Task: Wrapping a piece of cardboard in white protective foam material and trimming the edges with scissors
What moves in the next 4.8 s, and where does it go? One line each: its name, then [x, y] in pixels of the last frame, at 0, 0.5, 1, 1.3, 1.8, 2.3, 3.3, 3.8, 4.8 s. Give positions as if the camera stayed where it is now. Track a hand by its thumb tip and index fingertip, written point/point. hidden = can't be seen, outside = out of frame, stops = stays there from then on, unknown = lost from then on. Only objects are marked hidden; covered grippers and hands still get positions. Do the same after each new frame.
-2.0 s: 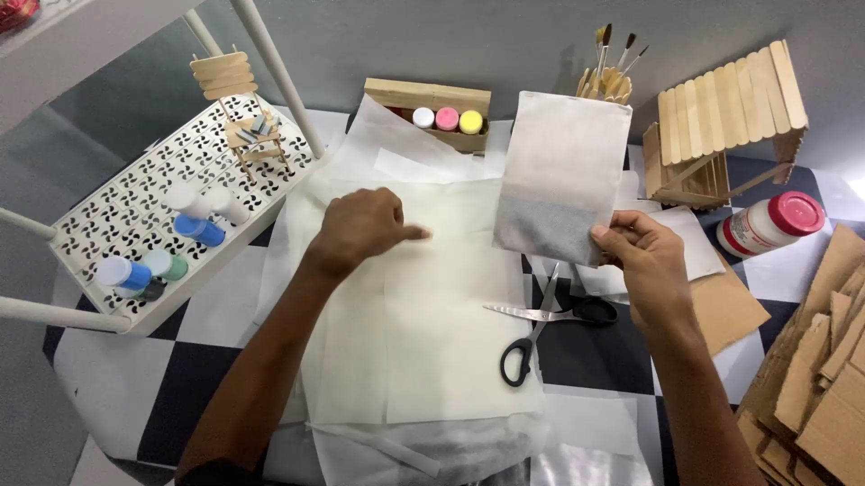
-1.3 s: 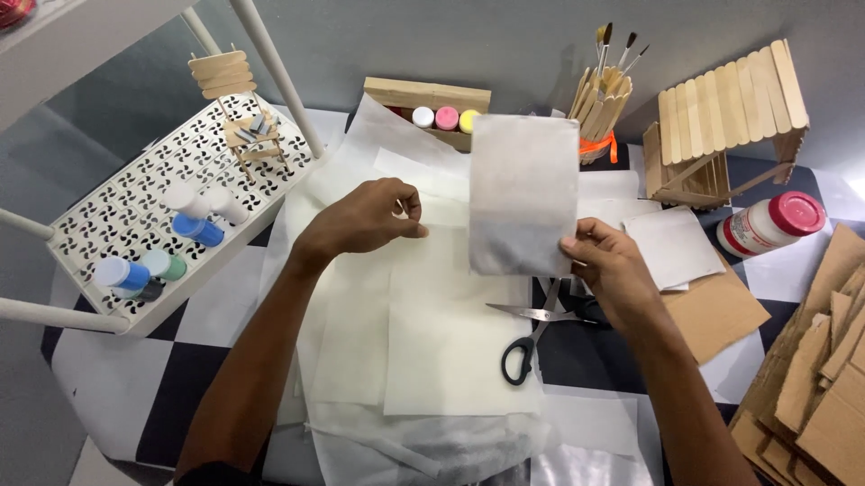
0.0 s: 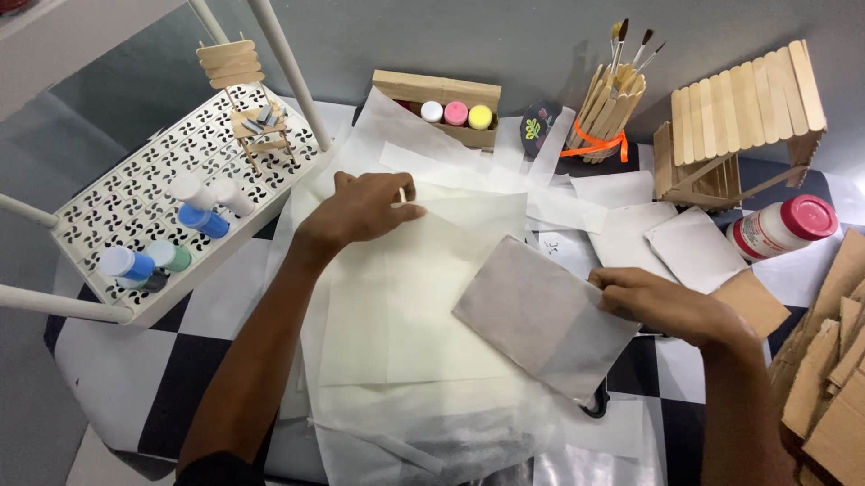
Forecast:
foam-backed cardboard rectangle: [543, 317] [526, 238] [491, 265] [486, 271] [482, 277] [481, 279] [487, 274] [487, 271] [477, 285]
rectangular white foam sheet: [446, 283] [464, 280] [446, 285] [444, 288] [443, 291] [440, 283] [444, 281] [445, 279] [474, 279]
white foam offcut: [357, 308] [357, 308] [357, 308] [357, 308] [363, 331] [382, 305] [398, 221] [397, 211] [386, 194]
left hand: [421, 208]/[404, 208] [431, 197]/[412, 214] [420, 195]/[419, 196] [427, 228]/[430, 210] [397, 265]/[379, 282] [408, 243]/[404, 245] [421, 245]/[401, 222] [427, 239]/[410, 233] [441, 231]/[435, 219]
right hand: [604, 301]/[600, 309] [566, 281]/[558, 265] [485, 304]/[486, 274] [485, 306]/[481, 276] [482, 313]/[481, 279] [478, 317]/[478, 281] [509, 281]/[531, 240] [505, 283]/[518, 247] [527, 260]/[543, 225]

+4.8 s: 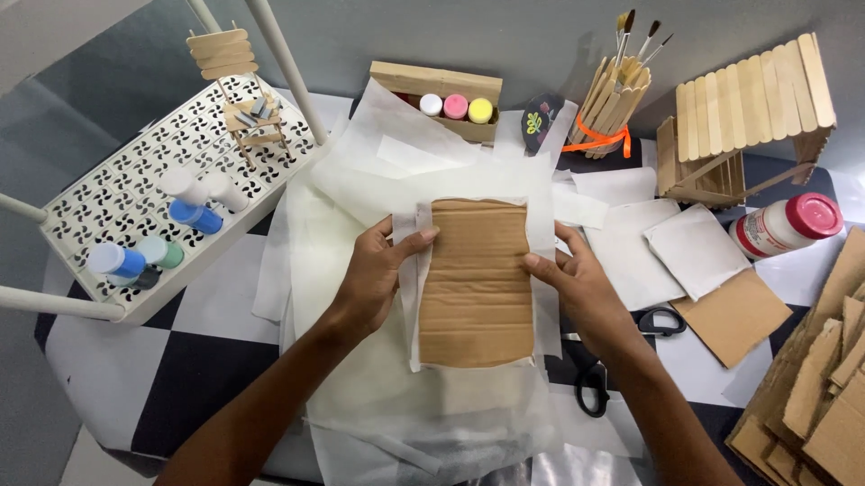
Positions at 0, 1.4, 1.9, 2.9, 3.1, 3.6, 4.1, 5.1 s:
foam-backed cardboard rectangle: [476, 283] [482, 280] [500, 279] [447, 388] [447, 377] [482, 292] [472, 256] [421, 284]
rectangular white foam sheet: [473, 277] [478, 275] [493, 274] [470, 362] [468, 360] [496, 287] [478, 254] [443, 285]
white foam offcut: [381, 196] [372, 205] [376, 201] [455, 228] [465, 219] [520, 187] [526, 170] [624, 232]
left hand: [440, 228]/[434, 216] [445, 228]/[454, 225] [435, 213]/[451, 216] [465, 325]/[456, 321] [488, 318]/[477, 311] [390, 222]/[415, 236] [403, 206]/[424, 202] [373, 212]/[388, 207]
right hand: [527, 258]/[544, 222] [505, 279]/[517, 229] [518, 279]/[529, 220] [545, 298]/[509, 294] [516, 333]/[493, 301] [560, 277]/[562, 244] [535, 265]/[543, 232] [592, 276]/[568, 235]

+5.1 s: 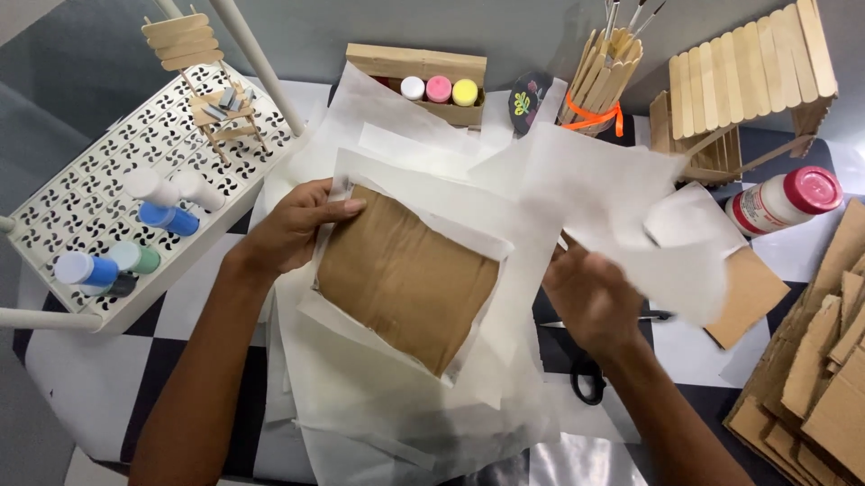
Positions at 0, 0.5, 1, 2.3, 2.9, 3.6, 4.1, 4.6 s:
foam-backed cardboard rectangle: [408, 277] [413, 271] [420, 264] [422, 258] stops
black-handled scissors: [604, 324] [604, 324] [604, 324] [610, 323] [621, 304] [681, 277] [729, 238] [596, 240]
white foam offcut: [615, 216] [567, 244] [568, 265] [556, 290] stops
larger foam-covered cardboard square: [620, 240] [620, 240] [620, 240] [620, 240] [620, 240] [633, 218] [659, 206] [593, 209]
left hand: [354, 204]/[371, 199] [389, 207]/[385, 220] [397, 193]/[396, 174] [510, 303]/[492, 247] [508, 302]/[490, 248] [509, 302]/[490, 248] [510, 301]/[491, 248] [519, 297]/[492, 247]
right hand: [584, 263]/[558, 220] [679, 238]/[614, 171] [585, 251]/[589, 189] [597, 347]/[627, 309] [694, 303]/[650, 272] [747, 257]/[726, 235] [714, 243]/[722, 215] [608, 246]/[601, 220]

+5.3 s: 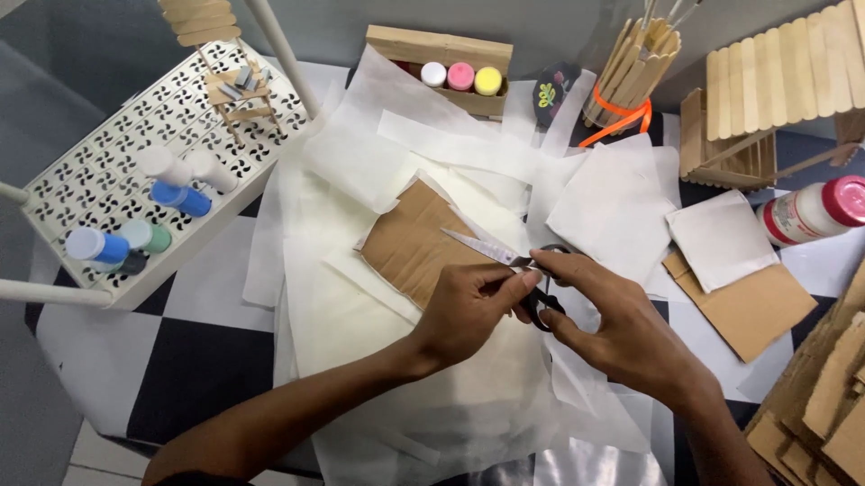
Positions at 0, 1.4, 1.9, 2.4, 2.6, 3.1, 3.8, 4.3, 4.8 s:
black-handled scissors: [522, 265] [620, 292] [624, 296] [618, 297] [625, 295] [619, 293] [622, 295] [613, 298] [602, 289]
left hand: [538, 274]/[535, 306] [527, 306]/[512, 247] [527, 305]/[513, 251] [531, 306]/[515, 252] [531, 306]/[513, 252] [547, 266]/[524, 267] [529, 251]/[525, 262] [535, 254]/[528, 271] [513, 255]/[523, 281]
right hand: [550, 318]/[529, 247] [636, 314]/[618, 311] [641, 320]/[621, 311] [628, 319]/[608, 309] [640, 321]/[618, 307] [636, 317]/[616, 310] [639, 325]/[620, 313] [620, 324]/[607, 317] [607, 319]/[595, 304]

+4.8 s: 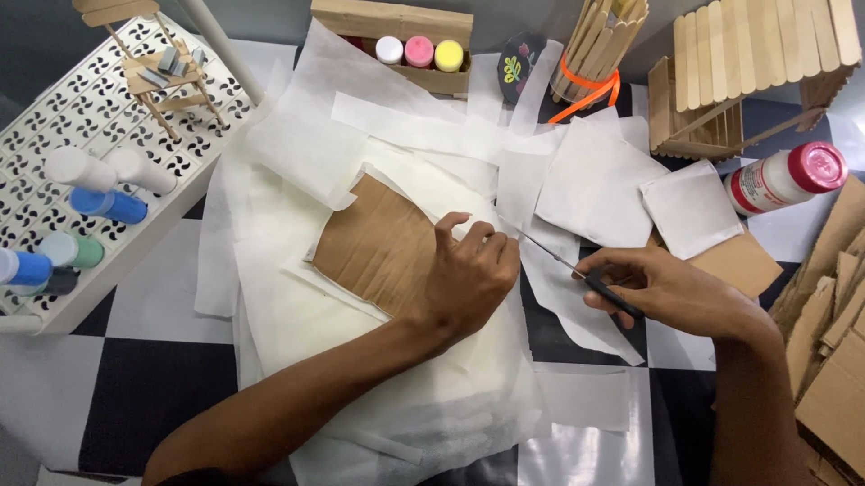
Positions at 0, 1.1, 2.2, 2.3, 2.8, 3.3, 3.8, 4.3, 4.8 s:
foam-backed cardboard rectangle: [392, 248] [395, 249] [396, 253] [395, 253] [395, 255] [408, 266] [407, 265] [408, 263] [419, 267]
black-handled scissors: [574, 271] [563, 266] [564, 263] [564, 265] [569, 261] [563, 250] [592, 255] stops
rectangular white foam sheet: [401, 252] [403, 253] [403, 257] [402, 257] [402, 259] [412, 268] [413, 266] [414, 265] [424, 267]
left hand: [483, 242]/[495, 269] [484, 247]/[498, 277] [488, 244]/[498, 272] [487, 246]/[498, 278] [493, 250]/[498, 274] [387, 207]/[387, 215] [375, 181]/[372, 174] [359, 158]/[364, 161] [389, 118]/[389, 123]
right hand: [581, 301]/[568, 287] [566, 292]/[561, 286] [572, 289]/[556, 279] [572, 290]/[555, 281] [591, 286]/[569, 266] [586, 278]/[575, 255] [472, 262]/[500, 190] [484, 265]/[496, 237] [501, 268]/[507, 259]

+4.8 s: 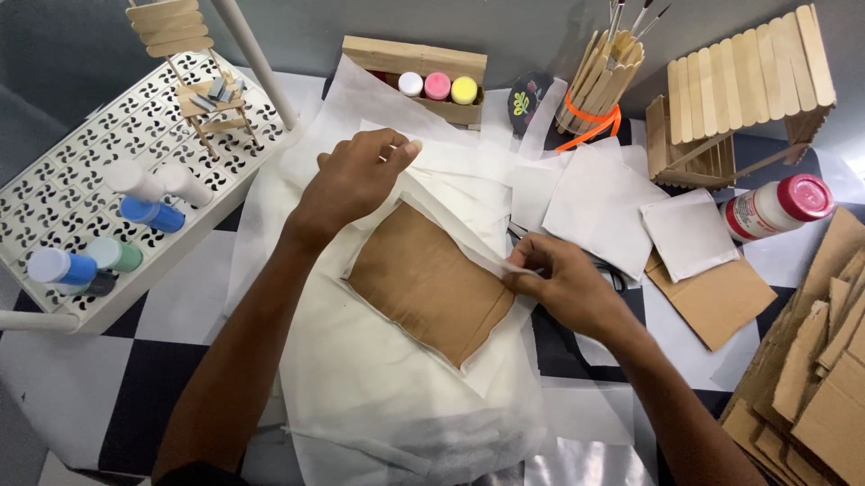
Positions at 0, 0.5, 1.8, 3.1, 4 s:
foam-backed cardboard rectangle: [430, 281] [513, 252] [539, 237] [567, 210] [548, 197]
rectangular white foam sheet: [435, 281] [528, 231] [538, 225] [568, 204] [559, 188]
left hand: [410, 142]/[408, 147] [486, 177]/[494, 175] [480, 196]/[473, 196] [536, 261]/[559, 245] [511, 193]/[501, 171]
right hand: [508, 283]/[513, 276] [597, 236]/[617, 209] [594, 216]/[604, 191] [599, 238]/[592, 222] [577, 237]/[590, 229]

